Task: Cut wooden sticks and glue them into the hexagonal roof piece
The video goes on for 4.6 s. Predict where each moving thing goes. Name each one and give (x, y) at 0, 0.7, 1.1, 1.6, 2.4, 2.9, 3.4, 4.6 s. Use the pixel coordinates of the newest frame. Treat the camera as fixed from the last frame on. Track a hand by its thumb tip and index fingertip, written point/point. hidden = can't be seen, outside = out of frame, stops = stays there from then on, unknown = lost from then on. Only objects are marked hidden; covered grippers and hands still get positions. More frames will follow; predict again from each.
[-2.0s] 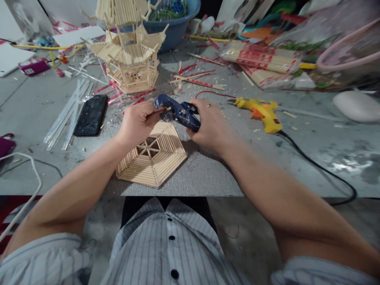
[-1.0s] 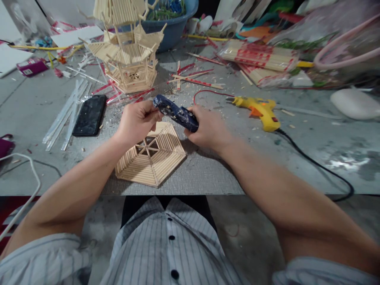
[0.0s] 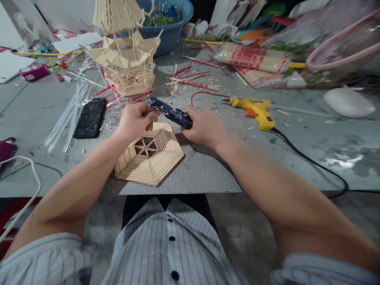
dark blue cutting pliers: (173, 114) (190, 104) (192, 105) (188, 109) stops
left hand: (157, 115)/(154, 121) (153, 131)/(151, 135) (151, 152)/(146, 157) stops
right hand: (182, 128)/(182, 121) (199, 108)/(200, 86) (196, 116)/(199, 93) (190, 120)/(192, 101) (187, 122)/(188, 99) (185, 120)/(189, 101) stops

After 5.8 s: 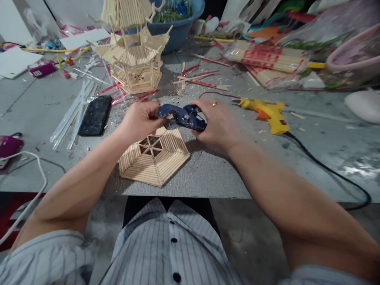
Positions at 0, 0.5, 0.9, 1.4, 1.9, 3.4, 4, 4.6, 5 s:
dark blue cutting pliers: (186, 117) (186, 119) (185, 119) (184, 119) (184, 119) (185, 120) (185, 120) (185, 120) (191, 111)
left hand: (167, 120)/(160, 124) (164, 121)/(160, 125) (164, 122)/(161, 125) (164, 125)/(163, 126) (169, 124)/(165, 126) (162, 126)/(163, 127) (160, 126)/(162, 129) (165, 127)/(162, 129) (166, 125)/(162, 127)
right hand: (189, 129)/(182, 104) (192, 129)/(185, 113) (192, 130)/(186, 115) (193, 132)/(187, 118) (191, 132)/(190, 123) (191, 132)/(186, 117) (193, 132)/(186, 116) (196, 132)/(192, 123) (197, 125)/(195, 107)

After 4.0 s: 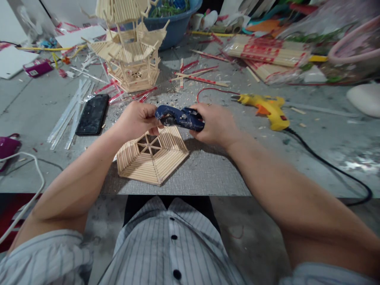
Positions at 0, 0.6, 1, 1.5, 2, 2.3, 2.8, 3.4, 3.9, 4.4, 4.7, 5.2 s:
dark blue cutting pliers: (183, 118) (183, 118) (189, 109) (186, 115) (183, 119) (182, 120) (181, 121) (181, 121) (180, 122) (180, 119) (191, 104) (188, 113)
short wooden stick piece: hidden hidden (165, 117) (165, 117) (164, 121) hidden hidden hidden hidden hidden (163, 126) hidden
left hand: (157, 125)/(160, 128) (163, 125)/(159, 127) (164, 123)/(160, 126) (163, 122)/(156, 125) (161, 122)/(159, 127) (160, 124)/(159, 127) (160, 125)/(159, 127) (158, 130)/(158, 130) (155, 131)/(159, 130) (164, 126)/(162, 126) (162, 130)/(159, 133) (157, 150)/(149, 153)
right hand: (191, 129)/(184, 114) (195, 129)/(191, 121) (195, 122)/(193, 104) (191, 126)/(185, 105) (190, 128)/(183, 111) (190, 128)/(181, 111) (190, 130)/(181, 112) (191, 131)/(182, 115) (190, 132)/(182, 118) (189, 131)/(186, 123) (189, 119)/(197, 100) (185, 125)/(195, 106)

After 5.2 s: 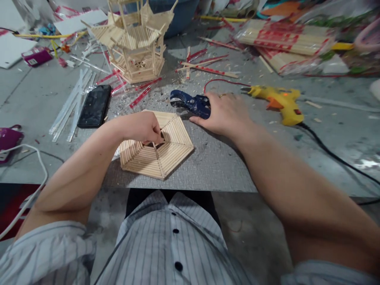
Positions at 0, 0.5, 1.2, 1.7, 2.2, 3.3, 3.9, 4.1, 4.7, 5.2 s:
dark blue cutting pliers: (195, 105) (195, 106) (195, 106) (194, 106) (194, 106) (195, 113) stops
yellow hot glue gun: (281, 101) (281, 101) (281, 101) (281, 101) (281, 101) (281, 101) (274, 99) (270, 90) (249, 42) (201, 87)
short wooden stick piece: hidden hidden hidden hidden hidden hidden hidden (162, 108) (159, 103) (178, 119)
left hand: (160, 143)/(152, 147) (160, 147)/(152, 148) (159, 145)/(152, 151) (157, 145)/(153, 152) (160, 146)/(154, 150) (158, 142)/(154, 145) (157, 123)/(156, 125) (160, 111)/(158, 114) (161, 105)/(156, 108) (180, 121)/(173, 125)
right hand: (190, 118)/(201, 98) (190, 120)/(200, 100) (191, 121)/(202, 100) (191, 120)/(201, 100) (191, 121)/(200, 100) (234, 92)/(247, 78) (269, 112)/(278, 113) unknown

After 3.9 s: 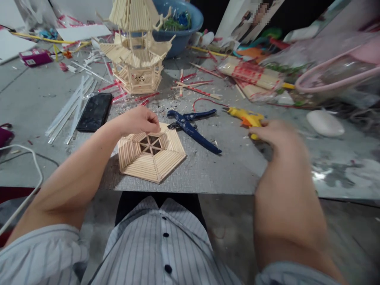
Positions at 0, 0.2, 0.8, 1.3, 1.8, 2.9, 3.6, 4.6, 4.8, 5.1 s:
yellow hot glue gun: (248, 120) (245, 113) (231, 78) (197, 105) (197, 106) (189, 133) (187, 135) (192, 129) (199, 119) (201, 116)
short wooden stick piece: hidden (162, 119) (160, 115) (176, 130) (177, 134) (152, 113) (152, 113) (152, 112) (153, 114) (159, 119)
left hand: (156, 132)/(155, 133) (160, 121)/(158, 124) (161, 117)/(157, 119) (177, 132)/(171, 135) (176, 135)/(172, 137) (152, 112)/(147, 119) (152, 111)/(146, 119) (152, 112)/(147, 119) (153, 114)/(149, 119) (158, 122)/(155, 124)

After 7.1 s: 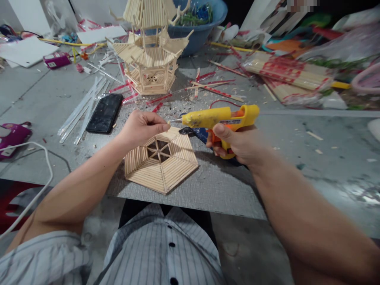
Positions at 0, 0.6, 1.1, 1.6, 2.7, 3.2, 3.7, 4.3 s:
yellow hot glue gun: (221, 122) (219, 121) (231, 112) stops
short wooden stick piece: (169, 124) (169, 123) (168, 149) (168, 154) hidden hidden hidden hidden
left hand: (167, 128)/(165, 130) (167, 127)/(165, 130) (167, 154)/(162, 155) (166, 158)/(162, 160) (167, 159)/(163, 162) (167, 158)/(161, 163) (165, 158)/(164, 161) (165, 158)/(163, 161)
right hand: (211, 124)/(212, 134) (211, 124)/(211, 135) (219, 115)/(215, 119) (218, 117)/(218, 124) stops

